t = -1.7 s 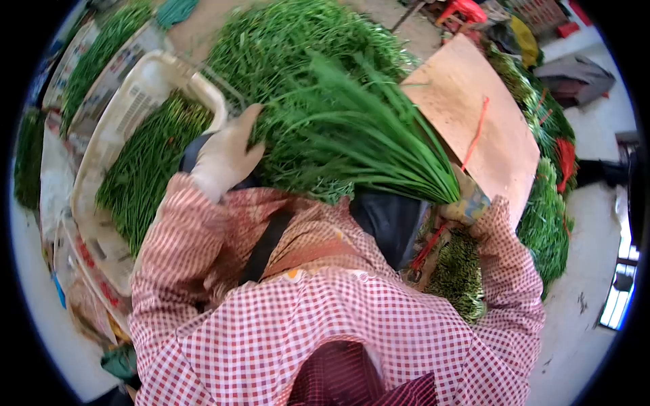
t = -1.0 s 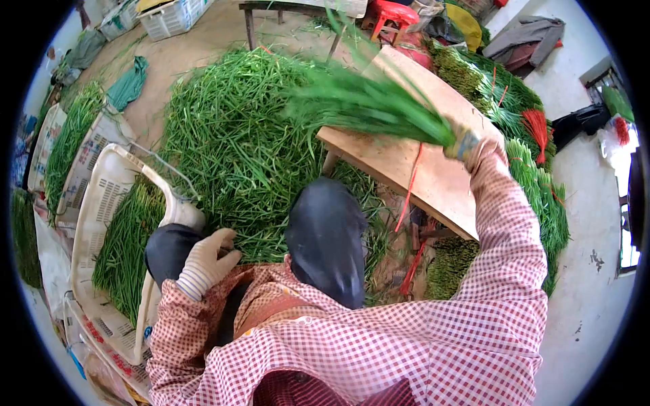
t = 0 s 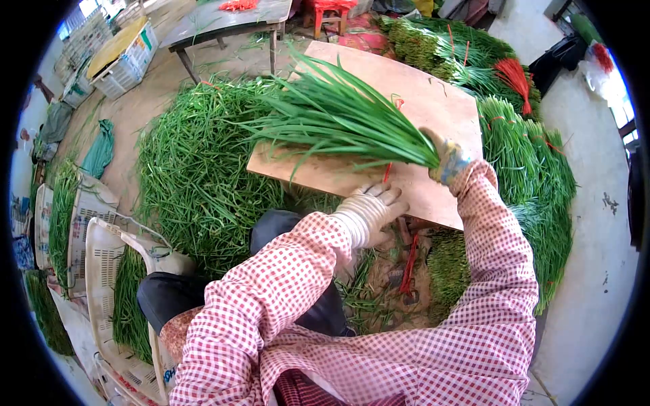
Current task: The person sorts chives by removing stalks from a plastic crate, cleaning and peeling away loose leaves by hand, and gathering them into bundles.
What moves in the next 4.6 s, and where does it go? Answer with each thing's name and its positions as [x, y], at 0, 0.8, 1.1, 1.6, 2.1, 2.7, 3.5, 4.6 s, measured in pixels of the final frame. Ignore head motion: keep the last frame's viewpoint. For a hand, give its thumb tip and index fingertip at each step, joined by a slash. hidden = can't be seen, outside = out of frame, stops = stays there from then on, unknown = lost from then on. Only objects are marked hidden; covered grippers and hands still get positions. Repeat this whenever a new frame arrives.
bunch of green chives: hidden hidden hidden hidden hidden [161, 355] [166, 356] [133, 346]
left hand: [384, 236]/[399, 205] [372, 238]/[389, 203] [263, 304]/[261, 278] [189, 388]/[183, 382] [160, 405]/outside [159, 394]/[153, 398] [159, 393]/[153, 397] [129, 347]/[123, 338]
right hand: [432, 168]/[423, 134] [404, 170]/[420, 133] [403, 179]/[417, 129] [140, 307]/[122, 289] [148, 309]/[141, 301] [170, 355]/[150, 351] [165, 351]/[156, 348] [146, 340]/[131, 331]

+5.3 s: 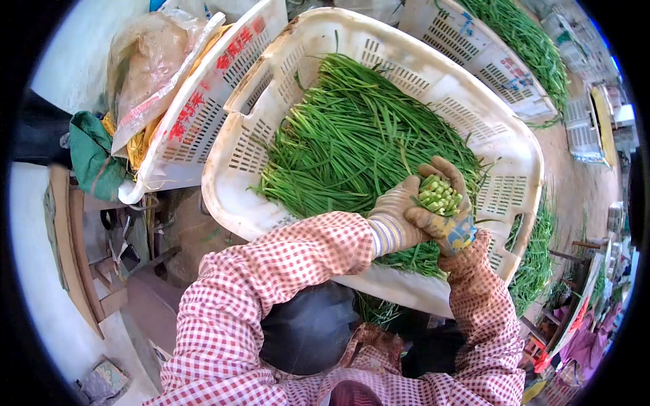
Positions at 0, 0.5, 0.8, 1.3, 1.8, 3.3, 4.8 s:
bunch of green chives: [432, 198] [525, 288] hidden outside outside outside outside
left hand: [437, 214]/[438, 186] [425, 385]/[456, 359] outside outside outside [468, 392]/[464, 384] outside
right hand: [411, 215]/[432, 162] [586, 304]/[601, 288] unknown

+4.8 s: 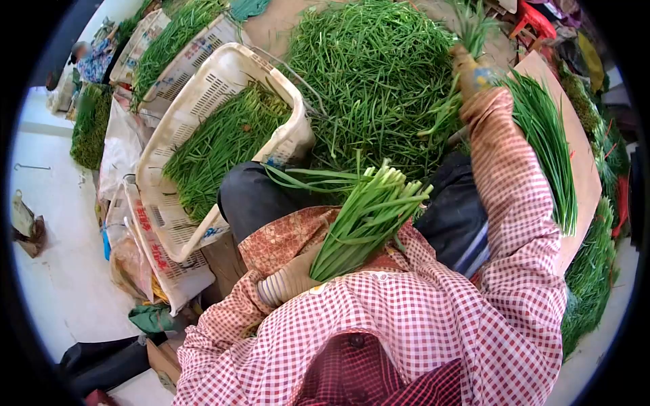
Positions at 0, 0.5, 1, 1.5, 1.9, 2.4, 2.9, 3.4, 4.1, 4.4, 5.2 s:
bunch of green chives: [364, 221] [367, 225] [362, 217] [369, 226] [334, 215] [319, 211] [324, 213] [322, 207] [318, 205] [316, 210] [320, 201]
handful of loose chive leaves: [462, 61] [324, 158] [372, 81] [331, 189] [386, 63] [344, 118] [335, 138] [341, 98] [333, 106] [307, 143] [362, 113]
left hand: [343, 286]/[342, 231] [334, 281]/[343, 235] [335, 282]/[348, 224] [338, 289]/[349, 228] [313, 290]/[329, 238] [299, 268]/[322, 239] [320, 275]/[330, 242] [309, 267]/[326, 237] [304, 265]/[322, 238] [302, 273]/[315, 234] [308, 251]/[324, 232]
right hand: [457, 41]/[446, 41] [346, 156]/[331, 182] [376, 115]/[370, 111] [371, 188]/[365, 178] [400, 85]/[400, 86] [365, 164]/[363, 136] [358, 182]/[357, 176] [366, 127]/[364, 121] [354, 134]/[345, 128] [332, 171]/[322, 156] [388, 131]/[377, 115]

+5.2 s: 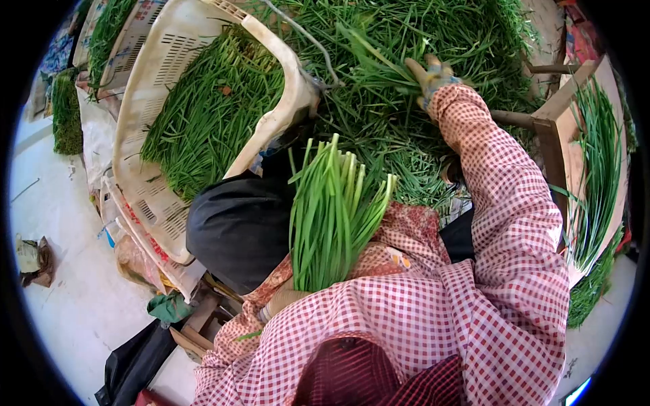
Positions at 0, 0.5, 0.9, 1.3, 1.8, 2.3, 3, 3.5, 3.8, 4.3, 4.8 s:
bunch of green chives: [330, 223] [328, 226] [331, 230] [338, 239] [261, 241] [380, 296] [367, 293] [341, 256] [345, 267] stops
left hand: [319, 299]/[336, 265] [316, 300]/[333, 264] [317, 300]/[331, 262] [322, 300]/[334, 261] [294, 310]/[292, 281] [324, 341]/[314, 256] [342, 321]/[359, 276] [329, 307]/[342, 268] [328, 320]/[344, 265] [324, 312]/[342, 269] [320, 321]/[341, 267]
right hand: [420, 99]/[405, 72] [381, 161]/[365, 147] [509, 48]/[508, 19] [614, 224]/[619, 206] [477, 213]/[413, 189] [485, 173]/[421, 173] [421, 272]/[401, 260] [503, 171]/[512, 114] [468, 279]/[482, 194] [561, 173]/[555, 141] [454, 228]/[421, 180]

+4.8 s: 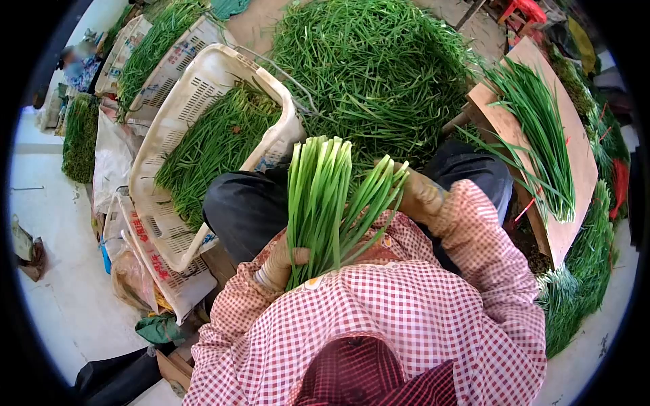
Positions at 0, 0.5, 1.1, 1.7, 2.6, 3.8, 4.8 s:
bunch of green chives: [327, 211] [319, 222] [319, 210] [321, 214] [343, 213] [324, 64] [564, 58]
left hand: [310, 257]/[327, 223] [308, 254]/[327, 224] [311, 256]/[322, 220] [313, 261]/[323, 219] [342, 268]/[352, 217] [318, 94]/[399, 91] [520, 120]/[522, 109]
right hand: [404, 171]/[380, 160] [342, 205]/[328, 190] [416, 111]/[410, 93] [351, 115]/[354, 109] [361, 190]/[327, 118] [356, 88]/[352, 81] [548, 95]/[549, 76]

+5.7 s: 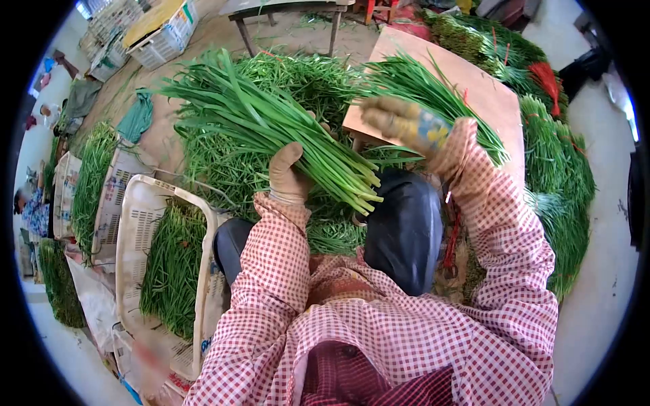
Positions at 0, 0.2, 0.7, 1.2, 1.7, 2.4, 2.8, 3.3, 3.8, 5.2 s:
bunch of green chives: [432, 96] [432, 96] [432, 96] [438, 103] [428, 112] [432, 107] [434, 110] [434, 115] [431, 115] [418, 96]
bunch of green chives: [279, 130] [296, 133] [411, 139] [445, 109] [445, 111] [451, 107] [450, 110] [453, 114] [448, 113] [433, 93]
left hand: [299, 144]/[307, 114] [326, 154]/[328, 121] [440, 166]/[445, 147] [407, 58]/[404, 61] [464, 168]/[493, 133] [460, 138]/[478, 110] [461, 139]/[478, 109] [463, 147]/[479, 111] [459, 147]/[474, 111] [451, 127]/[469, 102]
right hand: [367, 118]/[363, 112] [359, 223]/[369, 147] [457, 212]/[460, 168] [490, 143]/[488, 125] [491, 159]/[487, 123] [496, 151]/[499, 119] [487, 163]/[492, 154] [525, 169]/[522, 161] [513, 144]/[502, 129] [478, 147]/[483, 110]

